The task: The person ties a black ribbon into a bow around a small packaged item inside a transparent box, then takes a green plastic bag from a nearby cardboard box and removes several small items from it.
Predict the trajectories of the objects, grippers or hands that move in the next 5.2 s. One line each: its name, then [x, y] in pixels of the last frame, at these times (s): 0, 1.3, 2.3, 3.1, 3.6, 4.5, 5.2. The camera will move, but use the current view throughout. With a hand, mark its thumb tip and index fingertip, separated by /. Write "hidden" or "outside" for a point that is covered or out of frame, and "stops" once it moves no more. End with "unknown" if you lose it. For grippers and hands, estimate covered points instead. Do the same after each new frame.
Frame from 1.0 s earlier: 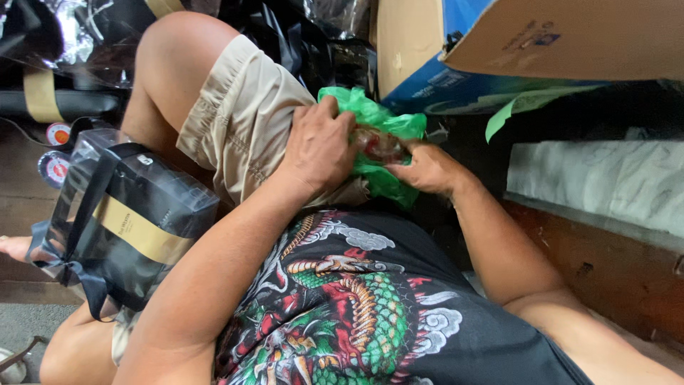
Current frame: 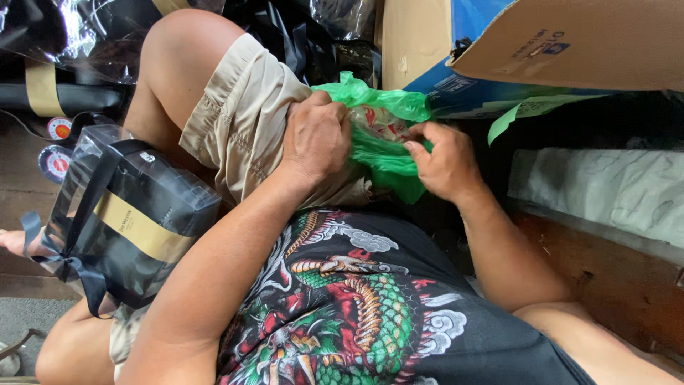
green plastic bag: [379, 137] [371, 122] [375, 121] [370, 117] [368, 119] [389, 113] [399, 113]
small clear packet of brown items: [378, 122] [370, 116] [375, 118] [369, 130] [369, 136] hidden hidden
left hand: [346, 116]/[340, 125] [351, 129]/[360, 121] [363, 121]/[351, 123] [345, 149]/[341, 150] [348, 152]/[344, 155] [358, 153]/[363, 157] outside
right hand: [409, 142]/[408, 133] [384, 117]/[377, 116] [392, 111]/[373, 106] [371, 139]/[379, 117] [375, 130]/[368, 132] [407, 125]/[417, 122] [388, 107]/[400, 106]

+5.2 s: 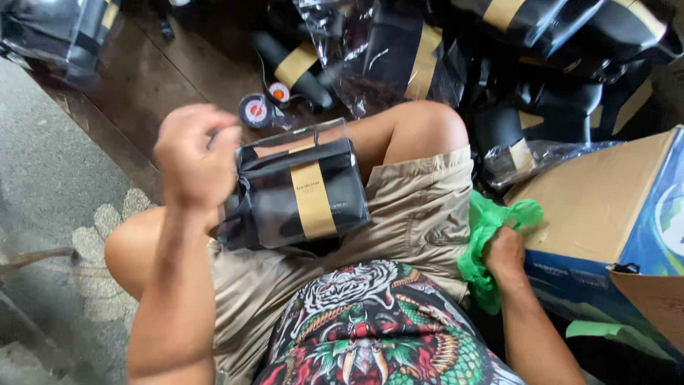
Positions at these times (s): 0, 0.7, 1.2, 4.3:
green plastic bag: [487, 241] [486, 240] [493, 264] [475, 236]
left hand: [234, 129]/[230, 125] [450, 211]/[438, 210] [482, 230]/[480, 233] unknown
right hand: [484, 231]/[491, 237] [489, 244]/[499, 249] [501, 257]/[498, 246] [463, 126]/[461, 110]

